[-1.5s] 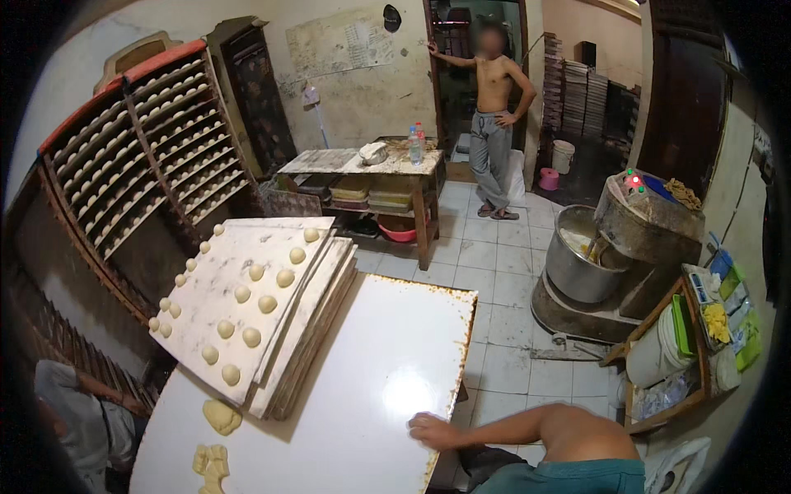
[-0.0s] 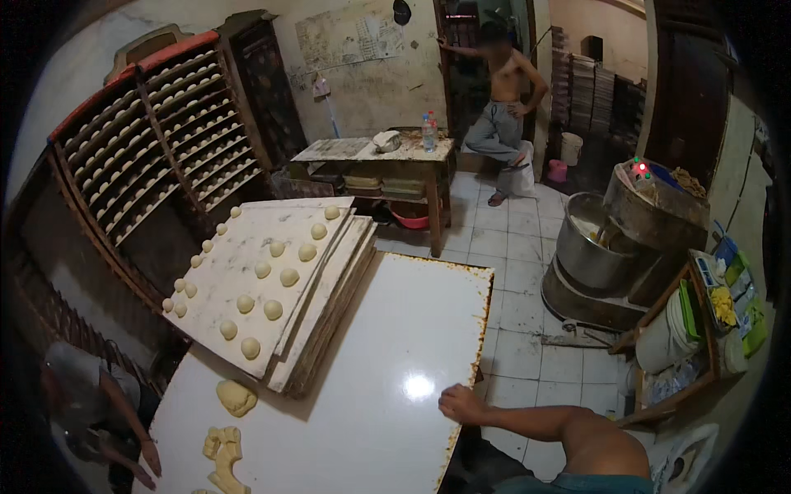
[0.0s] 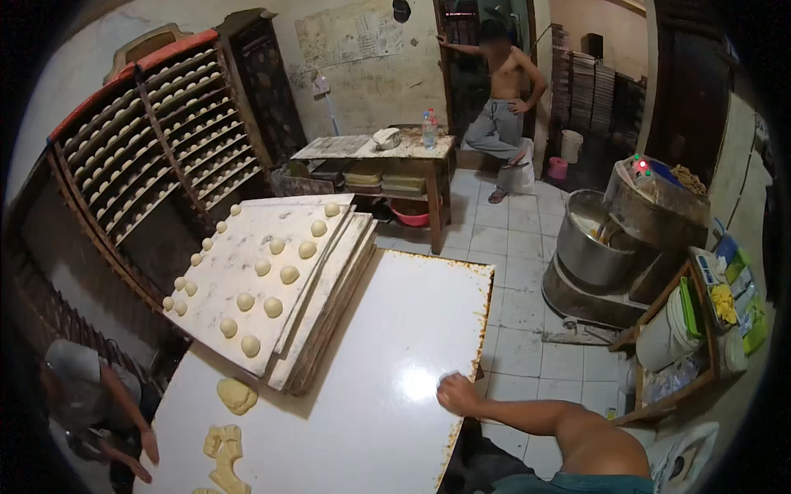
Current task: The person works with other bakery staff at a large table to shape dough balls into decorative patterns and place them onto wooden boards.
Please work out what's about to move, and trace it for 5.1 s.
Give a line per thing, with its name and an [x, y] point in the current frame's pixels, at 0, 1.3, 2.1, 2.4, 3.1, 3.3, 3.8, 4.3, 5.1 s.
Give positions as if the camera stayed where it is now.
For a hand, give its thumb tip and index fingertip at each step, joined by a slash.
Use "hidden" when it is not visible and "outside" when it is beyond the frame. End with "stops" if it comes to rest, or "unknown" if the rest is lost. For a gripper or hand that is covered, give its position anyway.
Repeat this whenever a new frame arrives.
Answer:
dough ball: [450, 394] [391, 258] [305, 211] stops
dough ball: hidden outside [271, 236] [269, 271] [260, 277] stops
dough ball: hidden hidden hidden hidden hidden hidden [273, 491] [323, 458] [428, 396]
left hand: [310, 491]/[309, 492] outside [290, 232]/[279, 220] [277, 273]/[267, 268] [373, 433]/[366, 430] outside/[365, 493] [231, 477]/[232, 470] [343, 465]/[326, 464] [388, 454]/[366, 448]
right hand: [438, 396]/[439, 395] [390, 261]/[380, 255] [381, 194]/[377, 191] [283, 255]/[273, 248] [399, 396]/[403, 399] [320, 458]/[326, 460] [271, 481]/[270, 481] [333, 438]/[336, 447] [410, 406]/[397, 392]

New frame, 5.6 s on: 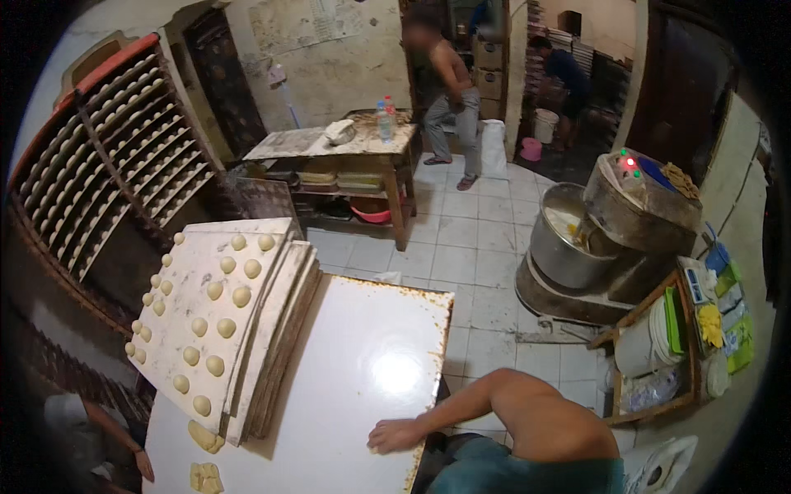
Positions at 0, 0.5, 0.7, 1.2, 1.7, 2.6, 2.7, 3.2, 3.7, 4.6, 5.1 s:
dough ball: [387, 436] [361, 414] [395, 439] [377, 395] [401, 446] [387, 426] [391, 460] [389, 428] [166, 345] [159, 371] [159, 371]
dough ball: hidden hidden hidden hidden outside outside outside outside [214, 490] [167, 346] [167, 346]
left hand: outside outside outside outside outside outside outside outside [221, 492]/[215, 488] outside outside
right hand: [387, 457]/[380, 453] [356, 421]/[353, 420] [383, 446]/[384, 444] [368, 403]/[371, 401] [393, 450]/[391, 448] [378, 426]/[381, 423] [383, 459]/[381, 457] [394, 417]/[392, 417] [177, 359]/[172, 349] outside outside

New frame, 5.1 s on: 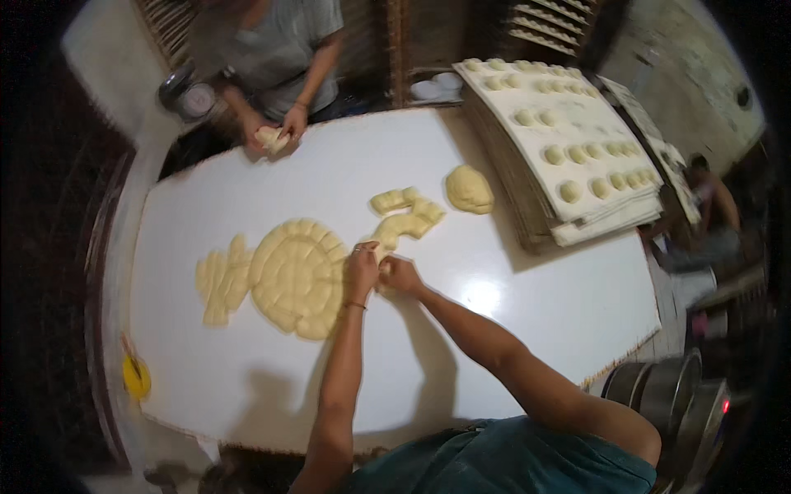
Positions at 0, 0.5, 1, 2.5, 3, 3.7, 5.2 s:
dough ball: [381, 262] [504, 356] [573, 340] [579, 327] [588, 348] [579, 361] [573, 347]
dough ball: [417, 315] [458, 354] [481, 353] [466, 334] hidden hidden hidden
left hand: [370, 251]/[374, 245] [472, 354]/[459, 339] [474, 327]/[474, 319] [465, 318]/[462, 322] [475, 351]/[463, 349] [450, 356]/[443, 352] [409, 341]/[404, 345]
right hand: [380, 275]/[381, 267] [504, 358]/[496, 356] [589, 345]/[591, 334] [580, 324]/[581, 321] [582, 341]/[583, 341] [576, 351]/[578, 350] [573, 341]/[574, 340]

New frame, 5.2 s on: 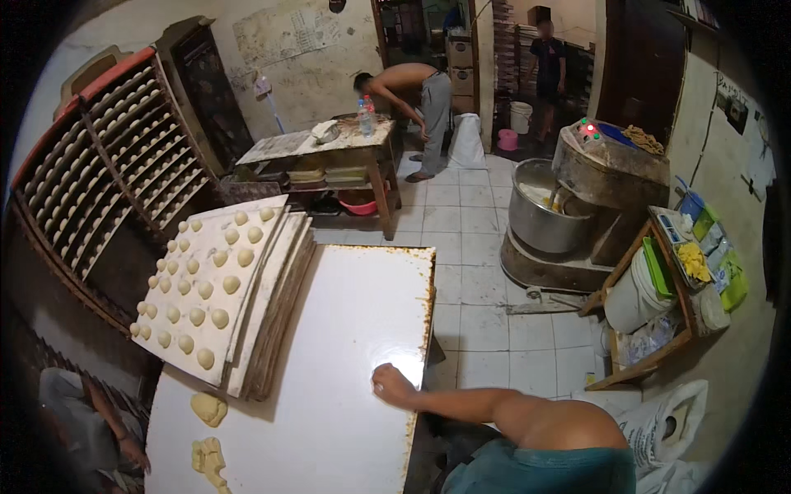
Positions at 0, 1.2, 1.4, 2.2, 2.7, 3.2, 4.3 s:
dough ball: [384, 384] [201, 211] [211, 225] stops
dough ball: hidden [194, 448] [177, 287] [194, 244] stops
dough ball: hidden hidden hidden [204, 448] [204, 448] [292, 465] [376, 406]
left hand: outside [199, 442]/[194, 444] [185, 282]/[175, 278] [283, 455]/[278, 457] outside [314, 476]/[305, 479] [355, 462]/[344, 458]
right hand: [375, 385]/[376, 382] [202, 217]/[199, 208] [208, 234]/[206, 225] [351, 365]/[338, 368] [211, 435]/[211, 428] [296, 449]/[301, 451] [372, 417]/[363, 408]

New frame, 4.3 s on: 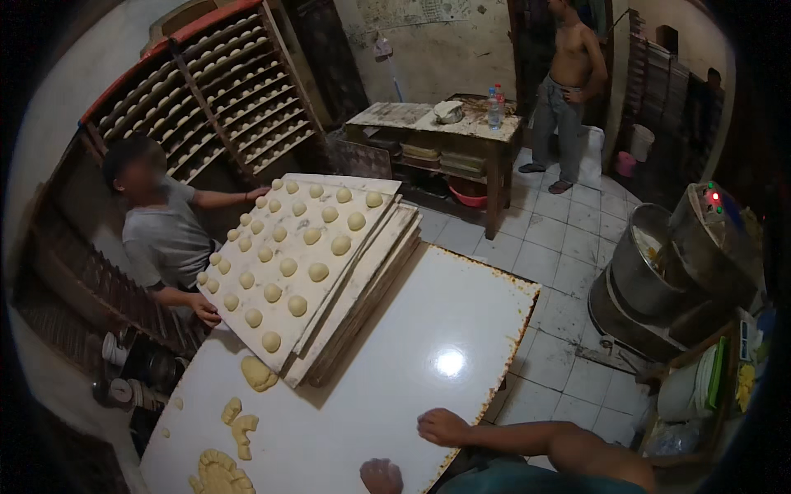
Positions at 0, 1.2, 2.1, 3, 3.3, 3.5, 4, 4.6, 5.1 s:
dough ball: [434, 427] [456, 431] [440, 449] [315, 289] stops
dough ball: [379, 473] [325, 485] [337, 484] [286, 441] [296, 324] stops
dough ball: hidden hidden hidden [241, 410] [241, 410] [241, 410] [247, 416] [362, 463] [466, 391]
left hand: [387, 465]/[379, 459] [334, 475]/[333, 476] [337, 474]/[337, 474] [289, 438]/[281, 434] [304, 326]/[290, 313] [294, 365]/[274, 353] [289, 465]/[284, 460] [318, 447]/[304, 431] [354, 456]/[364, 451]
right hand: [424, 433]/[420, 421] [449, 433]/[450, 430] [428, 439]/[429, 438] [325, 295]/[316, 274] [372, 311]/[368, 297] [405, 388]/[404, 387] [259, 416]/[263, 407] [381, 441]/[378, 444] [474, 394]/[474, 376]

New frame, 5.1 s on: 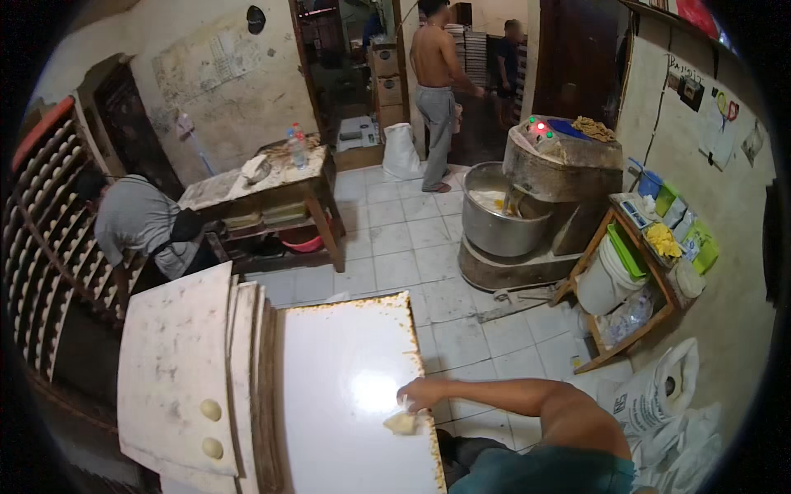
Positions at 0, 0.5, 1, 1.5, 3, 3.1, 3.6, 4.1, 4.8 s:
dough ball: [400, 422] [398, 424] [384, 410] [390, 420] [415, 403] [405, 400] [406, 440] [406, 436] [201, 325]
dough ball: hidden hidden hidden hidden hidden hidden hidden outside [227, 435]
left hand: outside [370, 488]/[354, 477] outside [379, 493]/outside outside outside outside outside [235, 427]/[217, 422]
right hand: [412, 415]/[400, 402] [384, 445]/[363, 433] [379, 433]/[377, 427] [385, 430]/[384, 426] [403, 428]/[402, 425] [396, 410]/[395, 407] [394, 448]/[392, 446] [410, 423]/[404, 416] [230, 339]/[214, 325]

